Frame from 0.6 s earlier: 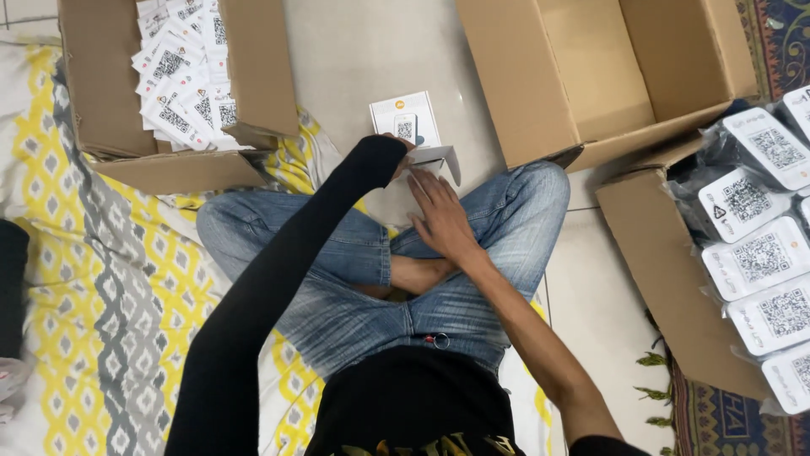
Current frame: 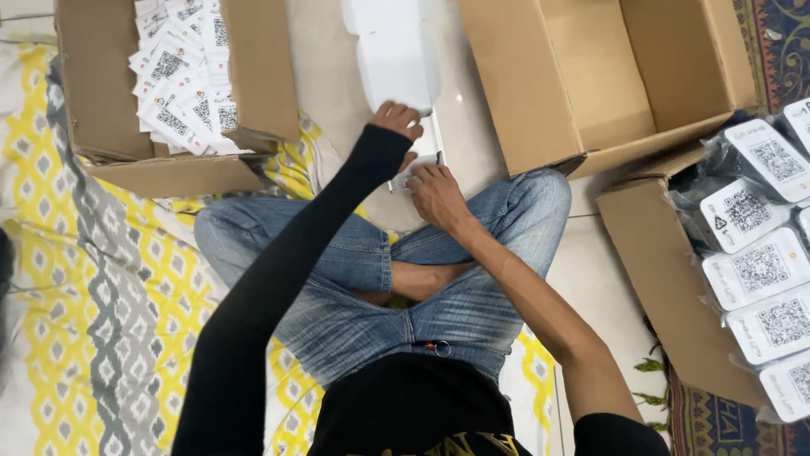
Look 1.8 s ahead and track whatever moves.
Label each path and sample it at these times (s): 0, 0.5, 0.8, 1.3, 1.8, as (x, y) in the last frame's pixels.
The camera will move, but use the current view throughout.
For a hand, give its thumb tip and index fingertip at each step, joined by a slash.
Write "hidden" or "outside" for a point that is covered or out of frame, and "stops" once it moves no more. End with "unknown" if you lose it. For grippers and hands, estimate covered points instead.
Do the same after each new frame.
small white cardboard box with flip lid: (410, 133) (422, 150) (423, 161) (422, 158) (411, 110)
white QR code device in plastic wrap: hidden outside outside outside (419, 160)
left hand: (411, 151)/(418, 130) (424, 188)/(435, 126) (420, 198)/(432, 136) (423, 196)/(432, 135) (411, 208)/(407, 136)
right hand: (416, 195)/(410, 184) (427, 196)/(424, 192) outside outside (423, 142)/(416, 128)

